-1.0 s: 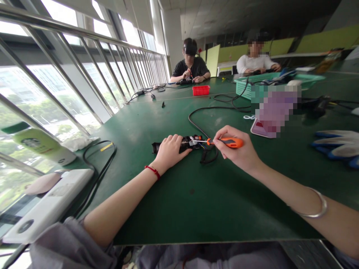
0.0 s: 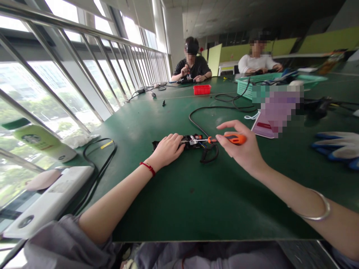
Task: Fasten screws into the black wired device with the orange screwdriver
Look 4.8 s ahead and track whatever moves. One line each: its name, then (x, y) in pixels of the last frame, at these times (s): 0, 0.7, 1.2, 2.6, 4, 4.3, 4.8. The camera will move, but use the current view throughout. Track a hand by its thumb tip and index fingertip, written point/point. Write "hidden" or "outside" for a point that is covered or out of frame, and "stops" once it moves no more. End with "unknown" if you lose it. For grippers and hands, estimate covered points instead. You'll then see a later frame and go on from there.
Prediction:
orange screwdriver: (225, 139) (200, 168) (200, 168) (214, 138) (212, 141) (212, 141) (216, 139)
black wired device: (178, 143) (141, 136) (111, 134) (190, 141) stops
left hand: (187, 146)/(184, 140) (149, 140)/(143, 140) (119, 133)/(115, 128) (184, 141)/(184, 134) (129, 141)/(134, 138) (130, 141)/(134, 140) (130, 143)/(131, 140)
right hand: (217, 138)/(220, 131) (200, 177)/(191, 171) (201, 178)/(192, 172) (213, 148)/(207, 137) (210, 151)/(205, 137) (209, 152)/(205, 137) (212, 152)/(210, 137)

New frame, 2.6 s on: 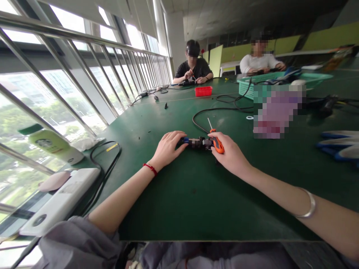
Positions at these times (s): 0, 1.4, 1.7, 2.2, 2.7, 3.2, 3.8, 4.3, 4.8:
orange screwdriver: (215, 140) (213, 142) (214, 142) (217, 140) (211, 135) (212, 138) (203, 130) (201, 128) (201, 127)
black wired device: (191, 143) (191, 144) (191, 144) (192, 144) (191, 138) (192, 139) (185, 132) (183, 129) (181, 127)
left hand: (185, 143)/(186, 135) (133, 143)/(138, 140) (134, 143)/(138, 142) (134, 145)/(135, 142) (138, 146)/(135, 146) (135, 145)/(137, 145) (189, 133)/(191, 133) (188, 130)/(190, 130) (184, 130)/(188, 129)
right hand: (214, 149)/(208, 138) (211, 152)/(206, 139) (211, 153)/(206, 139) (213, 153)/(211, 138) (206, 146)/(207, 136) (207, 147)/(205, 139) (198, 138)/(196, 133) (198, 135)/(194, 130) (202, 133)/(195, 129)

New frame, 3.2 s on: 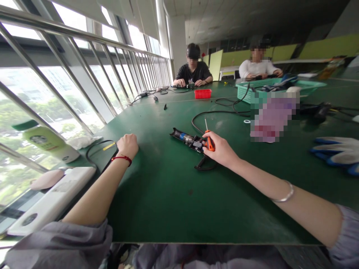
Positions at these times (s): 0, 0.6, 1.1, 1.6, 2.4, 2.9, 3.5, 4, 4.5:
orange screwdriver: (209, 140) (201, 132) (199, 130) (199, 129) (200, 128) (200, 128) (202, 132) (204, 128) (200, 93)
black wired device: (190, 140) (183, 134) (182, 131) (180, 128) (181, 126) (182, 127) (182, 130) stops
left hand: (133, 145)/(135, 145) (187, 134)/(190, 134) (186, 131)/(188, 132) (182, 131)/(186, 130) (191, 134)/(194, 135) (193, 133)/(194, 134) (190, 137)/(189, 125) (189, 136)/(185, 127) (187, 133)/(183, 126)
right hand: (204, 149)/(203, 140) (196, 139)/(194, 135) (196, 137)/(193, 132) (200, 135)/(193, 130) (201, 134)/(193, 131) (202, 137)/(193, 132) (205, 140)/(197, 128) (209, 135)/(206, 130) (197, 88)/(201, 91)

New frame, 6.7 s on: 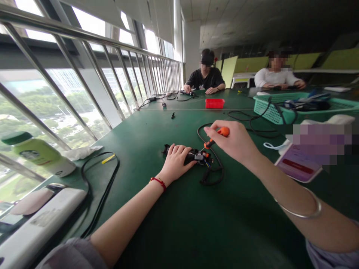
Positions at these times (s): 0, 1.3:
right hand: (207, 132)/(211, 136) (208, 135)/(208, 129)

